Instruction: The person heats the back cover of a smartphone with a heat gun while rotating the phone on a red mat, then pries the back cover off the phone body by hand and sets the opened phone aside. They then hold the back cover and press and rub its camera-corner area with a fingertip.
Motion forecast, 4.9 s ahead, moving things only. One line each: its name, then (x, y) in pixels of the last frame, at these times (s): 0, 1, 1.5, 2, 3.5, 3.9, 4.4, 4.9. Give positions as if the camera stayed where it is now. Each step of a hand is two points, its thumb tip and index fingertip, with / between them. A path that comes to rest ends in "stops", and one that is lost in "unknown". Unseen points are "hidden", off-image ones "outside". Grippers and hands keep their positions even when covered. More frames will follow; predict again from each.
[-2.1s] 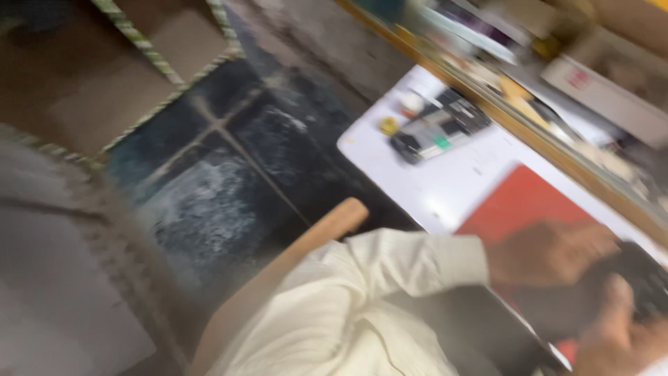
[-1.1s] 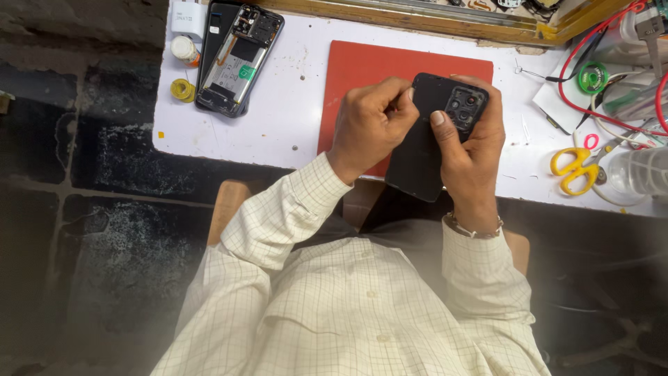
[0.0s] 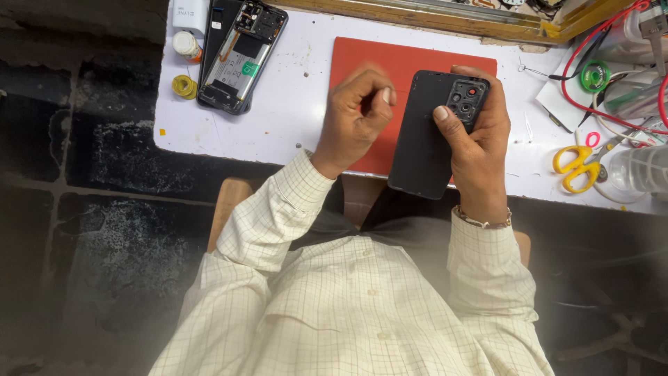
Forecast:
black smartphone back cover: (436, 134) (469, 106) (434, 118) (434, 115) (394, 152) (386, 115) stops
left hand: (388, 93)/(389, 102) (242, 148)/(246, 160) (405, 100)/(405, 95) (411, 88)/(401, 94) (376, 194)/(385, 139) (356, 114)/(383, 107) (406, 171)/(380, 104) (406, 171)/(380, 104)
right hand: (437, 109)/(457, 74) (479, 78)/(505, 43) (442, 87)/(462, 56) (426, 105)/(465, 53) (428, 171)/(426, 164) (407, 166)/(415, 150) (409, 128)/(438, 137) (405, 100)/(430, 114)

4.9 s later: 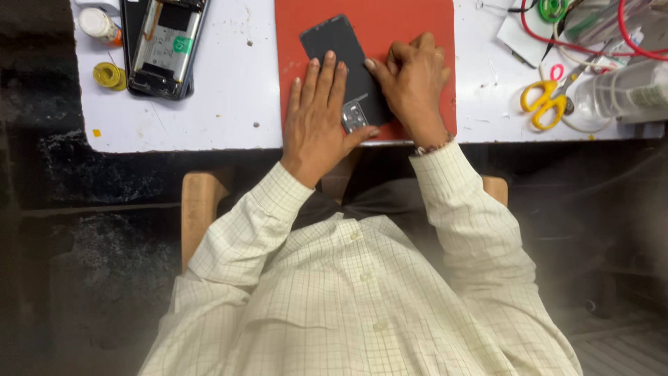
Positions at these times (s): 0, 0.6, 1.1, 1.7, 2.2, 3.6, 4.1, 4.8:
black smartphone back cover: (345, 75) (345, 75) (345, 75) (345, 75) (346, 78) (370, 55) (389, 65) (387, 76)
left hand: (377, 135)/(339, 67) (379, 131)/(341, 65) (371, 133)/(344, 65) (369, 141)/(342, 64) (375, 148)/(337, 63) (329, 43)/(332, 34) (352, 36)/(350, 36) (314, 68)/(308, 68)
right hand: (365, 59)/(393, 70) (361, 47)/(386, 52) (346, 120)/(374, 49) (342, 118)/(375, 46) (375, 111)/(396, 80) (383, 50)/(386, 32) (382, 75)/(382, 47) (383, 82)/(368, 54)

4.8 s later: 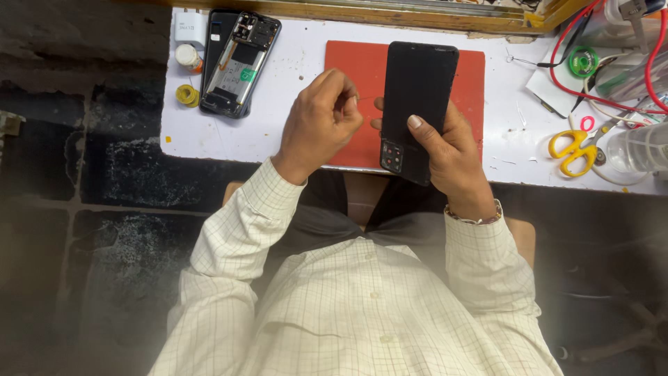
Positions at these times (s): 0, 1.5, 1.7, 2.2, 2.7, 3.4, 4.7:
black smartphone back cover: (417, 113) (442, 79) (439, 79) (447, 74) (427, 97) (430, 90) (454, 71)
thin adhesive strand: (367, 98) (328, 160) (320, 166) (281, 172) hidden hidden hidden
left hand: (353, 102)/(348, 101) (277, 202)/(282, 200) (259, 221)/(264, 218) (199, 224)/(198, 227) (382, 125)/(360, 89) (386, 94)/(382, 95) (339, 135)/(338, 132)
right hand: (413, 118)/(402, 93) (434, 85)/(426, 61) (432, 85)/(425, 61) (439, 82)/(435, 55) (417, 108)/(408, 78) (422, 105)/(418, 91) (444, 79)/(444, 56)

